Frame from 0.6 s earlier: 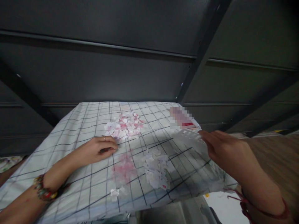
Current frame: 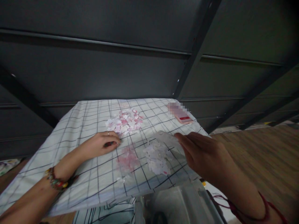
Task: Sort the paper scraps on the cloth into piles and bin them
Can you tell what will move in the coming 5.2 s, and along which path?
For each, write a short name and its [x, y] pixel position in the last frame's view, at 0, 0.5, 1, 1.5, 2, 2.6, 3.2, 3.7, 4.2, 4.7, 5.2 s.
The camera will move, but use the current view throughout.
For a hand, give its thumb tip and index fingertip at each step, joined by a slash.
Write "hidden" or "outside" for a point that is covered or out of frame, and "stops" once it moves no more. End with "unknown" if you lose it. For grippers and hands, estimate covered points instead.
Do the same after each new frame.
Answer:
white slotted plastic scraper: [168, 141] [163, 138] [164, 136] [148, 124] [151, 125] [161, 133] [155, 116] [156, 118] [153, 124] [150, 129] [148, 129]
right hand: [187, 143]/[175, 139] [180, 131]/[170, 135] [182, 130]/[172, 133] [163, 117]/[153, 121] [168, 119]/[157, 123] [178, 123]/[168, 129] [168, 111]/[157, 111] [170, 113]/[160, 113] [169, 121]/[158, 122] [165, 123]/[155, 126] [164, 123]/[153, 126]

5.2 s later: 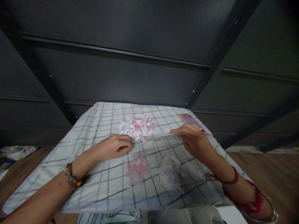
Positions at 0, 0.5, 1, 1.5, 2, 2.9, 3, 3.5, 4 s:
white slotted plastic scraper: [164, 138] [164, 136] [165, 136] [169, 141] [173, 145] [163, 146] [164, 142] [162, 141] [160, 143]
pink paper scrap: [145, 138] [145, 140] [147, 146] [143, 151] [143, 150] [143, 150] [143, 150] [143, 151] [145, 157]
right hand: [183, 134]/[170, 135] [183, 133]/[170, 134] [187, 135]/[174, 135] [189, 143]/[178, 140] [201, 148]/[182, 148] [184, 144]/[173, 147] [187, 141]/[173, 143] [182, 139]/[169, 139] [181, 140]/[168, 141]

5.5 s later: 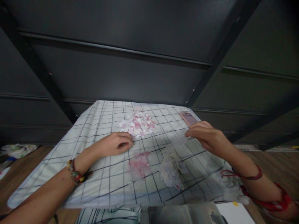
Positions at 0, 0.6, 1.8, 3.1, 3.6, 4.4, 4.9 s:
white slotted plastic scraper: [178, 141] [166, 122] [161, 123] [171, 126] [172, 125] [174, 122] [173, 120]
right hand: [196, 134]/[186, 138] [179, 118]/[169, 119] [176, 123]/[166, 124] [187, 123]/[177, 124] [188, 122]/[177, 122] [190, 120]/[179, 119] [185, 119]/[176, 117]

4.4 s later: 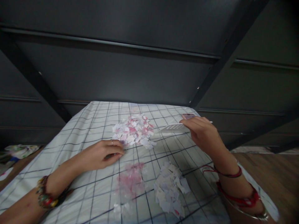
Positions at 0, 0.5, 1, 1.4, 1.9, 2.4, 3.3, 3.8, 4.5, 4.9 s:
white slotted plastic scraper: [174, 128] [173, 126] [167, 129] [165, 132] [163, 135] [164, 137] [164, 139] [164, 137] [167, 135] [166, 135]
small clump of white paper scraps: [149, 144] [149, 144] [149, 144] [147, 145] [145, 151] [145, 152] [145, 152] [145, 152] [147, 152] [147, 152]
right hand: [194, 127]/[180, 125] [188, 126]/[177, 122] [186, 131]/[174, 130] [184, 132]/[172, 132] [184, 133]/[170, 134] [184, 134]/[171, 135] [184, 135]/[171, 137] [184, 134]/[172, 135] [187, 133]/[174, 133] [186, 133]/[171, 133]

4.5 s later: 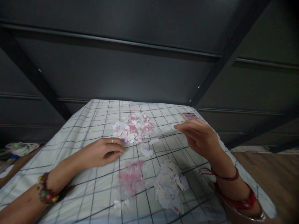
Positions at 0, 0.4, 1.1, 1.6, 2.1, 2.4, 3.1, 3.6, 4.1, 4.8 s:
white slotted plastic scraper: [167, 133] [166, 133] [166, 133] [173, 132] [172, 141] [167, 137] [160, 145] [157, 148] [160, 146] [172, 142]
small clump of white paper scraps: [147, 149] [147, 150] [147, 150] [147, 150] [147, 150] [143, 150] [141, 156] [140, 159] [144, 155] [150, 151]
right hand: [187, 131]/[174, 131] [186, 131]/[172, 131] [185, 132]/[172, 131] [192, 128]/[181, 129] [189, 134]/[179, 135] [185, 135]/[174, 134] [180, 140]/[166, 140] [174, 142]/[165, 145] [177, 141]/[168, 143] [190, 134]/[177, 138]

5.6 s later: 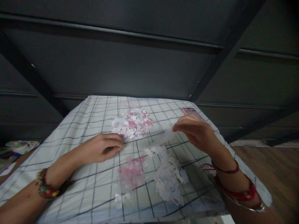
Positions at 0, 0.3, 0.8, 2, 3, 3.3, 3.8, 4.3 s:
white slotted plastic scraper: [164, 137] [168, 136] [171, 137] [160, 139] [162, 137] [177, 142] [172, 141] [175, 144]
small clump of white paper scraps: [155, 151] [159, 153] [163, 157] hidden hidden hidden hidden hidden
right hand: [182, 127]/[173, 133] [188, 125]/[179, 131] [187, 126]/[179, 132] [184, 135]/[169, 139] [182, 131]/[171, 135] [194, 134]/[184, 139] [192, 135]/[180, 139] [199, 139]/[185, 141]

